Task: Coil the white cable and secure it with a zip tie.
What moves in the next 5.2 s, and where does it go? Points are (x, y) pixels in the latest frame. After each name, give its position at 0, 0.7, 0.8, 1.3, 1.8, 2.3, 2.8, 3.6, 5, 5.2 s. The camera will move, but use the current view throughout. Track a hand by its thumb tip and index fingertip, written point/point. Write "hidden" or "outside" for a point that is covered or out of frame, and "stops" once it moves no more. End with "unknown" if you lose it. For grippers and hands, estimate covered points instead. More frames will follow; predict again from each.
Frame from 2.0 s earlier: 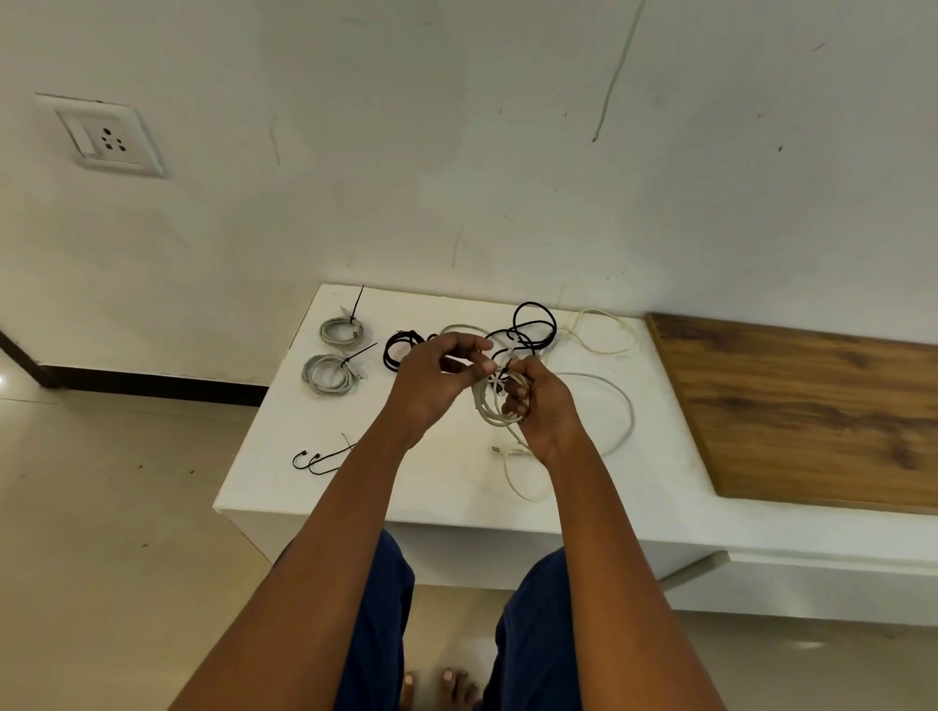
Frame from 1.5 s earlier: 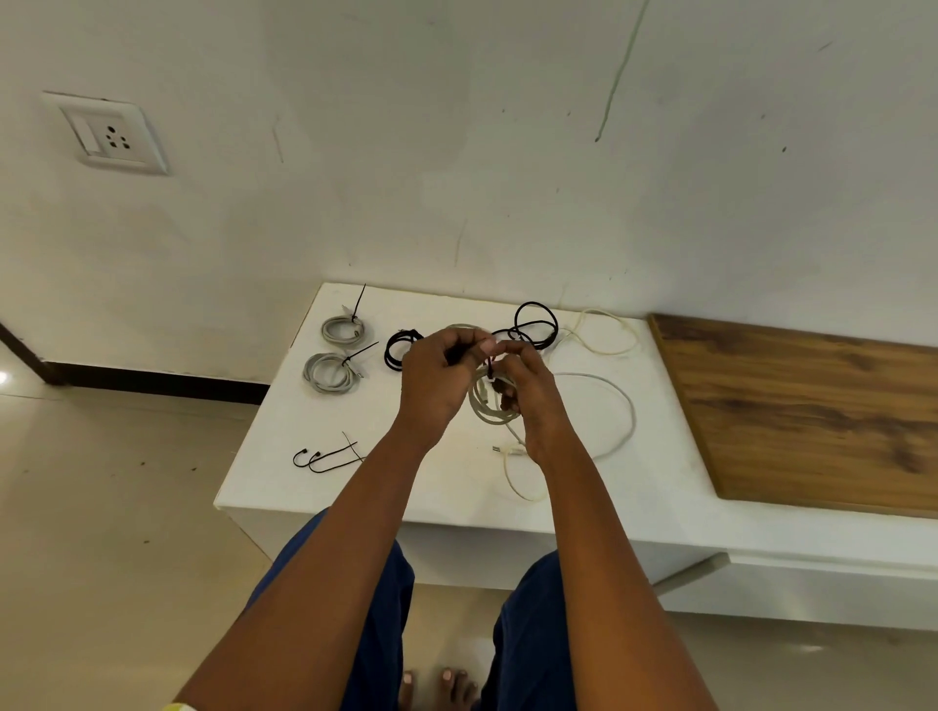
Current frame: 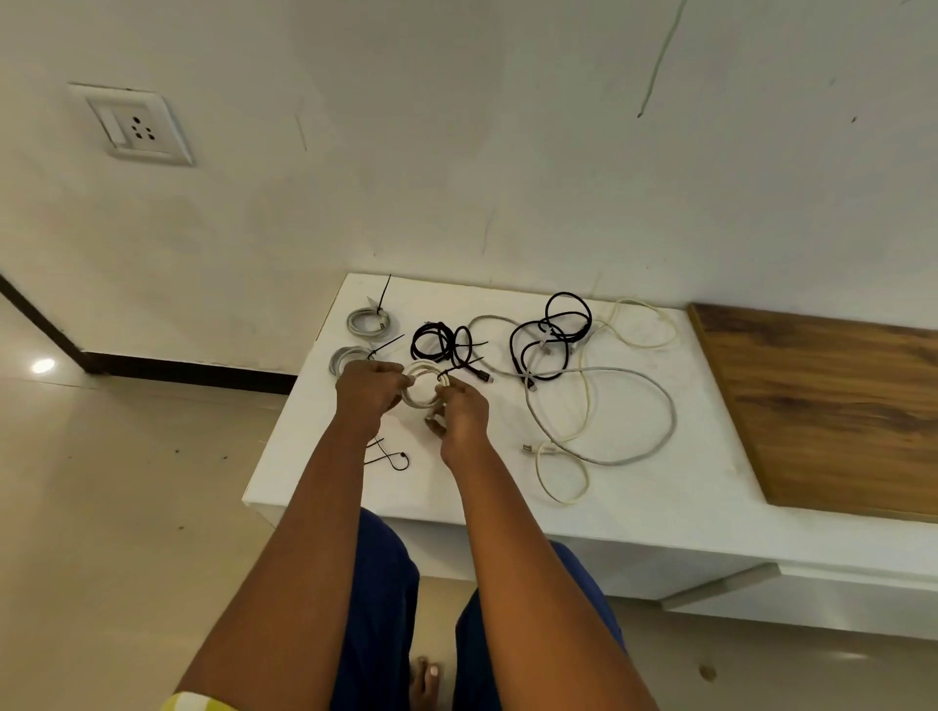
white cable: (586, 388) (586, 388) (588, 368) (585, 392) (600, 412) (571, 403) (561, 357) (561, 352) (584, 355) (591, 352)
left hand: (409, 380)/(402, 372) (476, 386)/(475, 373) (504, 412)/(504, 396) (562, 423)/(550, 430) (544, 474)/(539, 451) (522, 401)/(528, 404) (493, 349)/(501, 365) (472, 350)/(492, 354) (532, 344)/(560, 371) (543, 335)/(561, 359)
right hand: (433, 393)/(437, 386) (534, 396)/(534, 376) (546, 408)/(550, 390) (579, 387)/(577, 380) (607, 403)/(606, 387) (550, 402)/(542, 378) (592, 363)/(580, 370) (600, 361)/(591, 360) (566, 342)/(564, 356) (571, 338)/(564, 352)

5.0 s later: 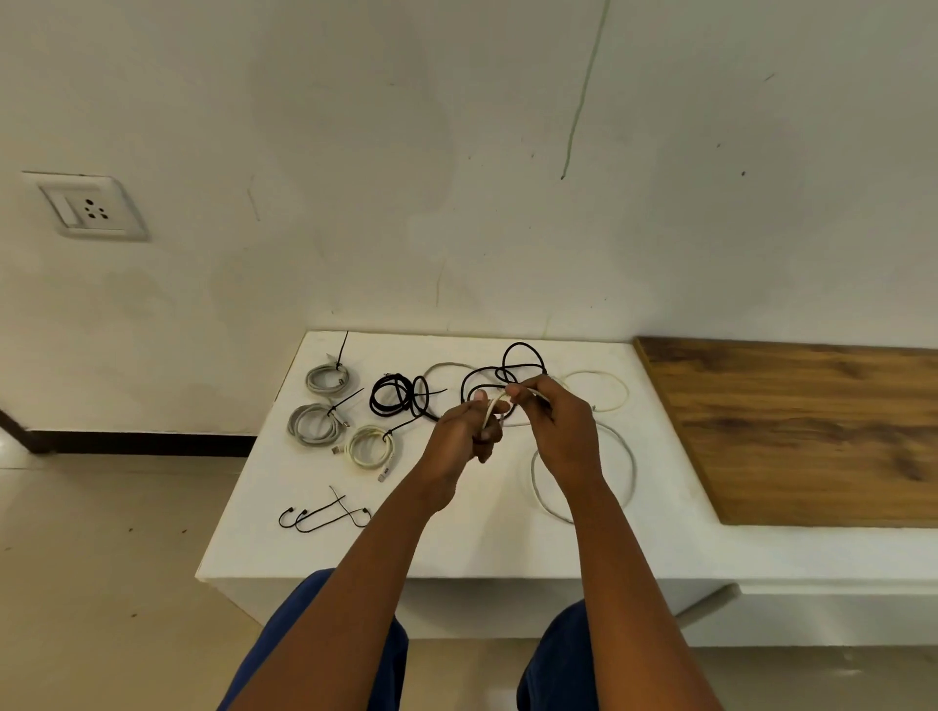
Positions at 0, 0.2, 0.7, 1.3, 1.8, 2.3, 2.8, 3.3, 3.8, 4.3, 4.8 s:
white cable: (510, 402) (511, 400) (503, 371) (467, 412) (498, 404) (489, 382) (440, 378) (451, 405) (500, 398) (498, 382) (424, 346)
left hand: (481, 390)/(510, 413) (489, 380)/(507, 403) (447, 347)/(448, 358) (385, 374)/(412, 371) (487, 382)/(511, 416) (452, 357)/(457, 370) (373, 348)/(388, 348) (421, 367)/(443, 377) (490, 375)/(509, 412) (473, 354)/(476, 367) (394, 334)/(383, 347)
right hand: (512, 385)/(513, 398) (516, 381)/(512, 395) (527, 398)/(515, 406) (501, 406)/(492, 418) (509, 384)/(509, 390) (508, 382)/(499, 395) (507, 400)/(506, 413) (492, 398)/(491, 418) (509, 381)/(512, 377) (524, 365)/(517, 386) (515, 391)/(516, 408)

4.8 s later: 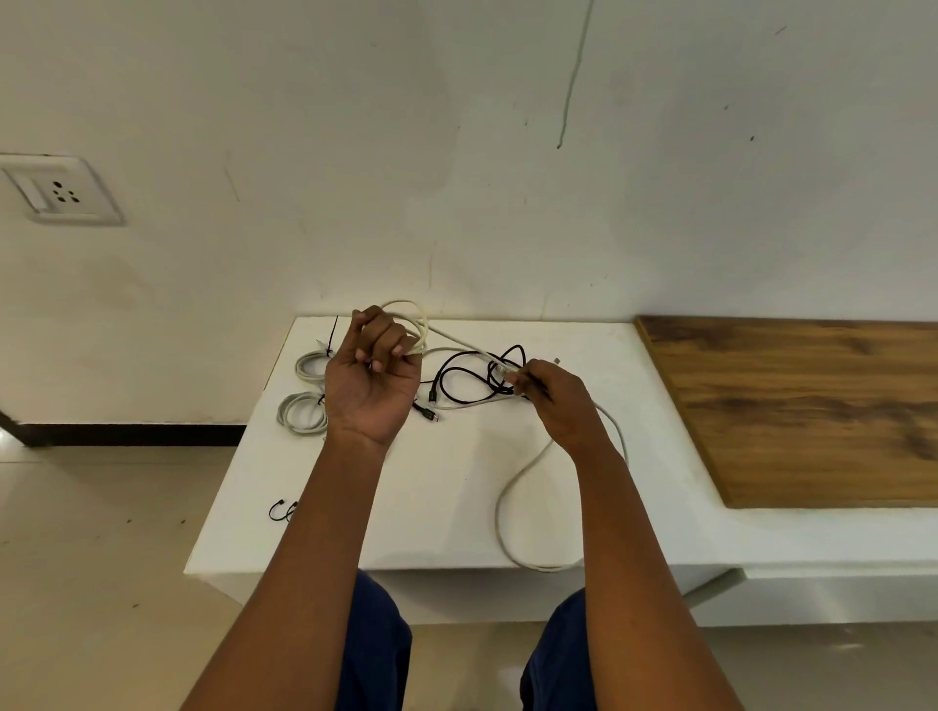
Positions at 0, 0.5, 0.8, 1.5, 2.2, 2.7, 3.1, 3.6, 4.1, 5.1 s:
white cable: (413, 330) (408, 372) (438, 366) (501, 394) (411, 347) (417, 369) (471, 392) (471, 391) (461, 383) (453, 395)
left hand: (379, 318)/(367, 332) (380, 341)/(412, 336) (453, 348)/(466, 368) (499, 356)/(499, 383) (376, 317)/(387, 322) (420, 343)/(441, 361) (467, 358)/(485, 403) (456, 352)/(467, 381) (452, 350)/(472, 379) (435, 366)/(440, 390)
right hand: (511, 375)/(512, 393) (473, 385)/(477, 412) (481, 371)/(482, 397) (516, 340)/(515, 371) (497, 377)/(498, 396) (476, 370)/(473, 399) (482, 371)/(484, 373) (486, 363)/(459, 363) (472, 365)/(455, 342) (465, 362)/(441, 349)

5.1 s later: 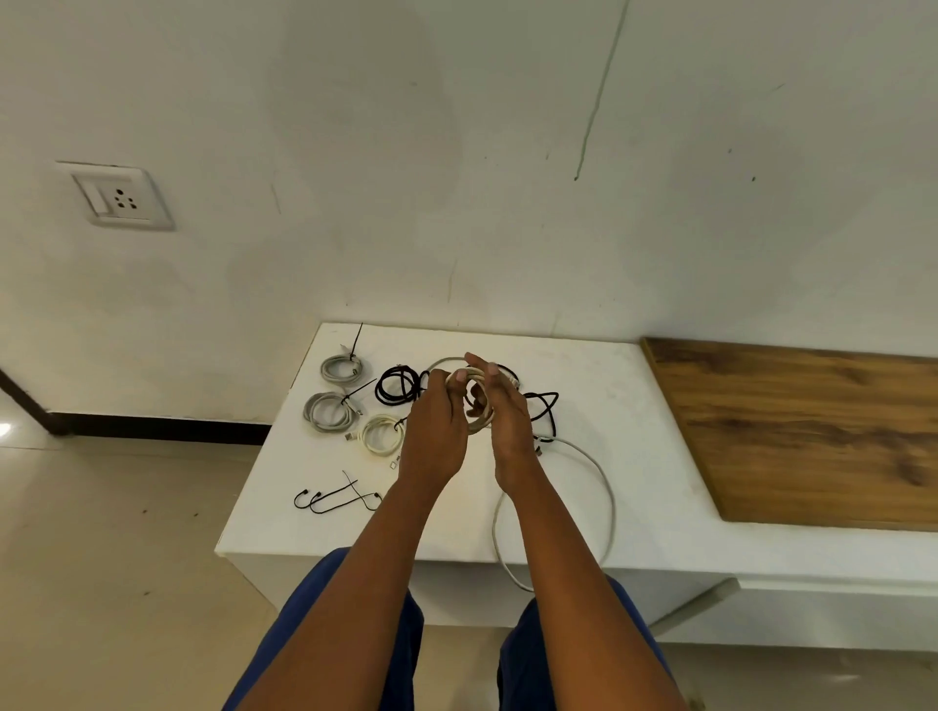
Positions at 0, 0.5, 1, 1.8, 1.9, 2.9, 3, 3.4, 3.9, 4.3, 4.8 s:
white cable: (472, 399) (455, 427) (452, 436) (457, 436) (459, 435) (520, 413) (518, 412) (511, 406) (497, 407) (494, 405) (478, 408)
black zip tie: (361, 495) (361, 495) (354, 499) (373, 467) (383, 456) (490, 412) (496, 405) (500, 406) (495, 409) (488, 411) hidden
left hand: (457, 371)/(460, 393) (442, 401)/(443, 420) (347, 500)/(349, 482) (372, 468)/(370, 460) (382, 452)/(380, 445) (489, 413)/(490, 411) (497, 406)/(496, 408) (493, 414)/(497, 410) (492, 398)/(491, 400) (488, 398)/(487, 407) (468, 405)/(477, 412)
right hand: (485, 368)/(463, 356) (462, 399)/(440, 392) (459, 402)/(440, 404) (462, 401)/(448, 401) (462, 398)/(455, 397) (505, 388)/(500, 390) (505, 388)/(498, 390) (501, 383)/(493, 387) (491, 381)/(484, 386) (513, 373)/(500, 368) (485, 393)/(481, 384)

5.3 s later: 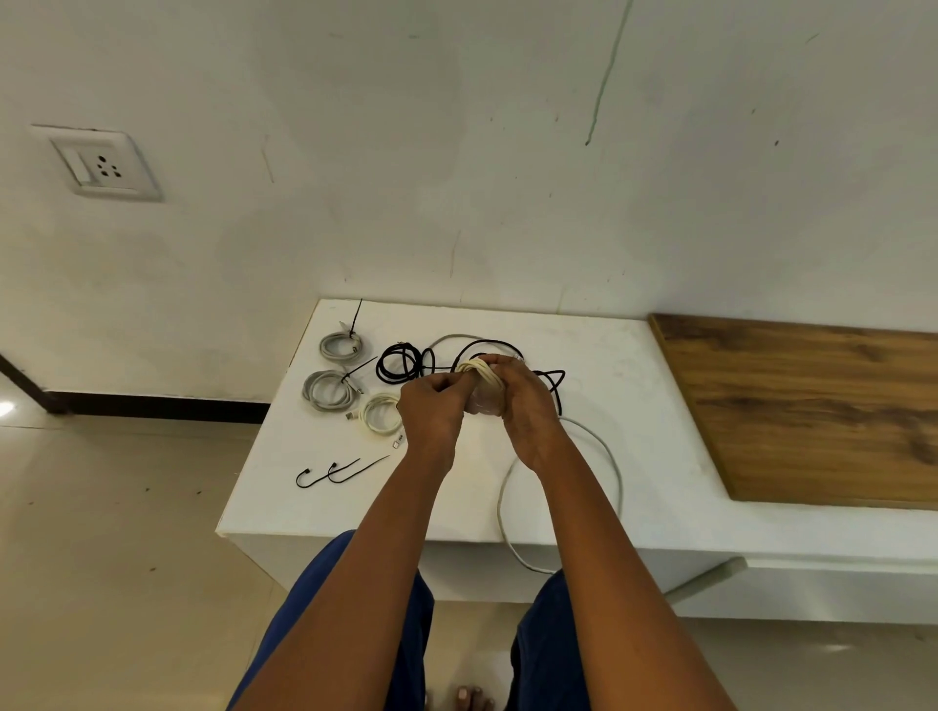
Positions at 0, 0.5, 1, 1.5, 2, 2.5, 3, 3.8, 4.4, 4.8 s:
white cable: (485, 384) (493, 379) (505, 380) (492, 386) stops
black zip tie: hidden hidden (503, 378) (468, 339) (487, 341) (490, 355) stops
left hand: (475, 375)/(482, 388) (487, 373)/(496, 386) (486, 383)/(490, 391) (471, 347)/(471, 346) (480, 357)/(480, 340) (482, 357)/(485, 349) (479, 359)/(482, 354) stops
right hand: (491, 371)/(469, 369) (503, 356)/(496, 355) (524, 349)/(519, 347) (494, 356)/(484, 359) stops

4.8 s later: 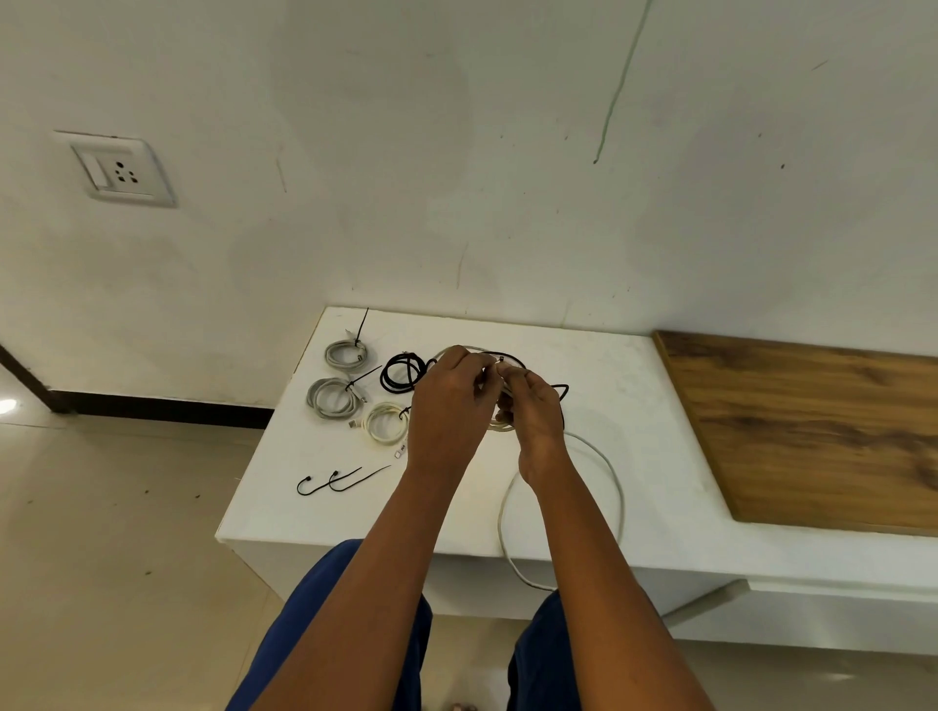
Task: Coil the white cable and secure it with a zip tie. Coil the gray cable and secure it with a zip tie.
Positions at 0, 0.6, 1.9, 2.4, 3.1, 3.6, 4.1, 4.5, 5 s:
white cable: (501, 400) (500, 401) (497, 407) (493, 411) (463, 421) (447, 460) (447, 471) (447, 471) hidden
black zip tie: (495, 369) (494, 368) (489, 378) (489, 384) (491, 385) (469, 422) (471, 410) (471, 410) hidden
long gray cable: (594, 447) (594, 447) (594, 447) (594, 447) (594, 447) (594, 447) (591, 450) (535, 458) (542, 449)
left hand: (485, 373)/(487, 369) (486, 362)/(486, 354) (484, 363)/(486, 362) (476, 372)/(479, 368) (470, 423)/(459, 419) (446, 458)/(433, 459) (479, 450)/(482, 440) (483, 452)/(514, 437) (500, 413)/(504, 402)
right hand: (498, 365)/(490, 371) (496, 363)/(491, 369) (491, 375)/(488, 384) (484, 376)/(478, 391) (496, 423)/(493, 417) (487, 452)/(487, 444) (532, 474)/(540, 465) (526, 470)/(542, 462) (521, 430)/(520, 433)

